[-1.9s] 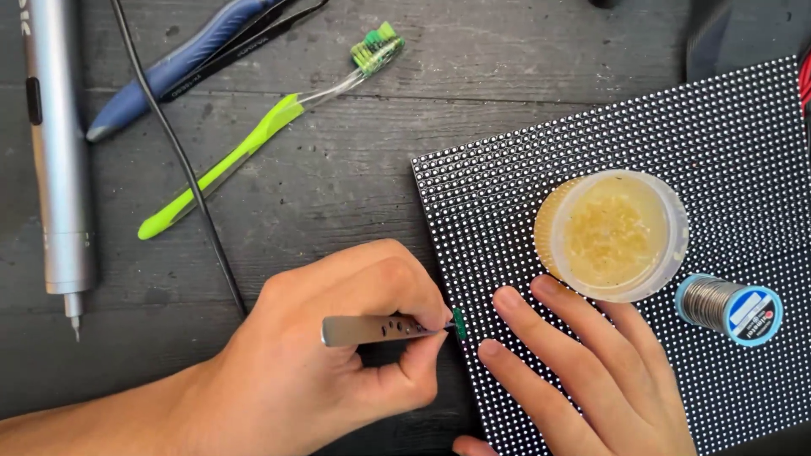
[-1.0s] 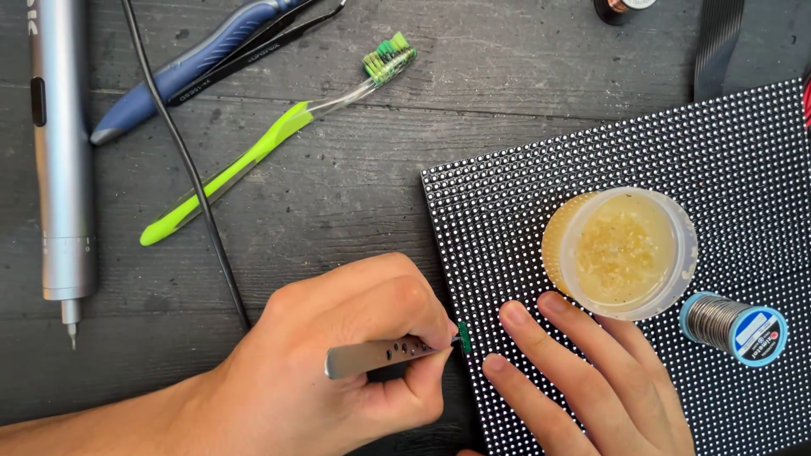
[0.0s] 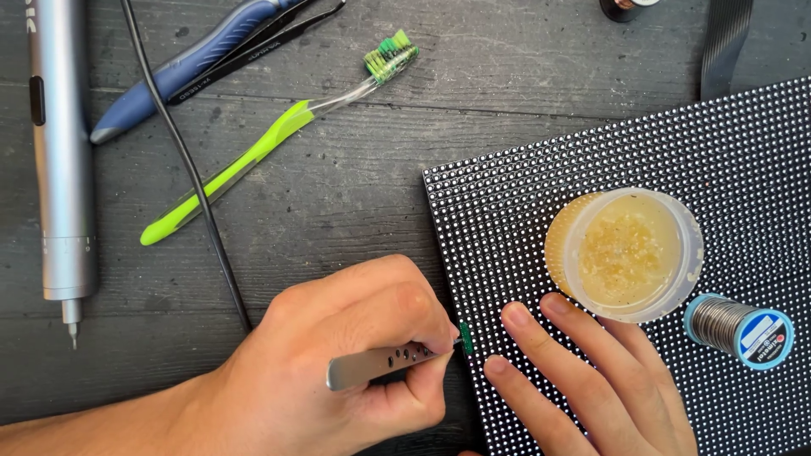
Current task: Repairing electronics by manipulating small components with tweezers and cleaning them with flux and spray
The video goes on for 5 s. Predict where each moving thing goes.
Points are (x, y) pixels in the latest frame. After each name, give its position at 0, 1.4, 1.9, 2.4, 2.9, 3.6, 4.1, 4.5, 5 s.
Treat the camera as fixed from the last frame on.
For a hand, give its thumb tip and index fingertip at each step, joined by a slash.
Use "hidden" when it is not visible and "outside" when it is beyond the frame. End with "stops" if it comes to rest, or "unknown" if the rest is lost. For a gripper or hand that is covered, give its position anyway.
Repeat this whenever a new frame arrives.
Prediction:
right hand: (519, 373)/(490, 353) (517, 370)/(488, 350) (516, 372)/(488, 353) (520, 372)/(486, 349) (518, 374)/(487, 352) (483, 432)/(487, 351) (509, 394)/(487, 351) (495, 416)/(487, 353) (478, 435)/(486, 352)

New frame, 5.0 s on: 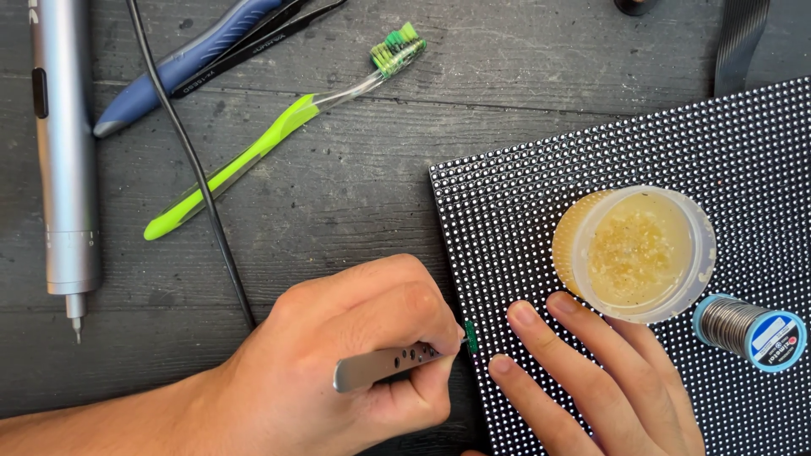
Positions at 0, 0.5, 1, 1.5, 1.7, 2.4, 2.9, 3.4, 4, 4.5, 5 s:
right hand: (486, 435)/(495, 351) (525, 381)/(494, 351) (518, 392)/(494, 351) (525, 380)/(493, 350) (514, 401)/(496, 350) (524, 381)/(496, 349) (482, 443)/(495, 350) (480, 445)/(495, 350) (498, 420)/(495, 349) (484, 438)/(495, 349) (483, 442)/(496, 350)

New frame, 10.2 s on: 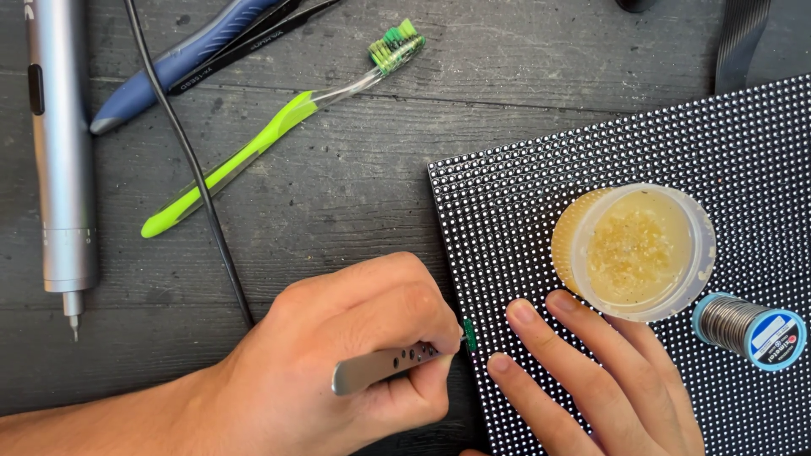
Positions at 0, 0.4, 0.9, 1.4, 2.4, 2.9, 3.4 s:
right hand: (473, 452)/(492, 350) (476, 448)/(494, 350) (508, 400)/(495, 351) (474, 451)/(493, 350) (473, 450)/(492, 349) (476, 443)/(492, 350) (510, 401)/(495, 351)

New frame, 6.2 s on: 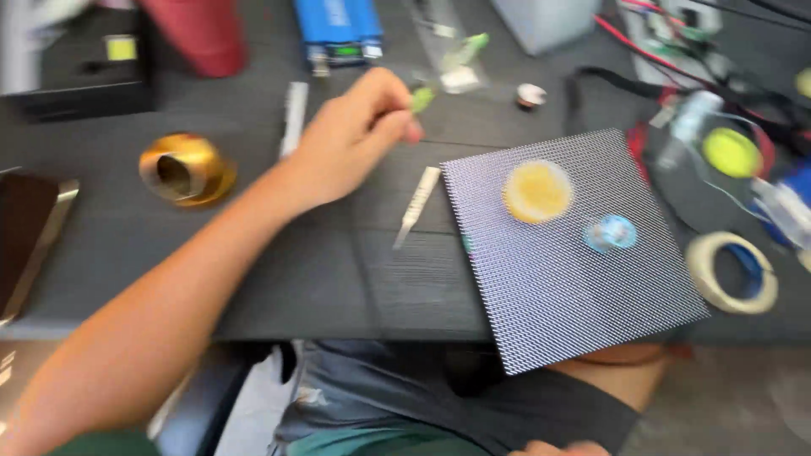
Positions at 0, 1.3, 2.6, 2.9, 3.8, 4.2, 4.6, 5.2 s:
green toothbrush: (418, 101) (395, 180) (396, 179) (396, 181) (397, 181) (401, 181) (407, 186) (408, 186)
clear spray bottle: hidden (512, 280) (517, 281) (515, 283) (511, 283) (494, 298) (466, 325) (448, 316)
left hand: (407, 117)/(404, 120) (435, 188)/(366, 190) (438, 198)/(369, 189) (439, 200)/(369, 191) (437, 197)/(370, 191) (441, 192)/(380, 184) (444, 192)/(376, 189) (448, 189)/(374, 188)
right hand: (797, 406)/(760, 394) (498, 296)/(463, 249) (499, 302)/(468, 243) (498, 304)/(466, 243) (490, 308)/(464, 246) (474, 314)/(463, 252) (442, 320)/(484, 241) (431, 307)/(459, 246)

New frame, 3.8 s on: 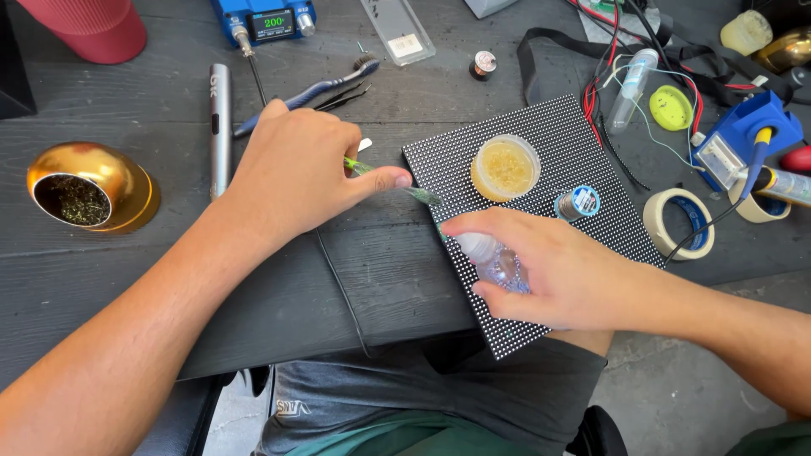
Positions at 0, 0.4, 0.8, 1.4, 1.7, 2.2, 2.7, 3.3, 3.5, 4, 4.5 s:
clear spray bottle: (502, 267) (487, 287) (464, 321) (442, 313) (440, 314) (444, 320) stops
right hand: (482, 297)/(447, 234) (468, 306)/(448, 241) (437, 319)/(473, 228) (420, 305)/(443, 236) (417, 303)/(441, 236) (421, 309)/(447, 243) (422, 313)/(450, 246) (422, 315)/(450, 248) (421, 313)/(452, 246) (424, 309)/(456, 247) (428, 312)/(457, 250)

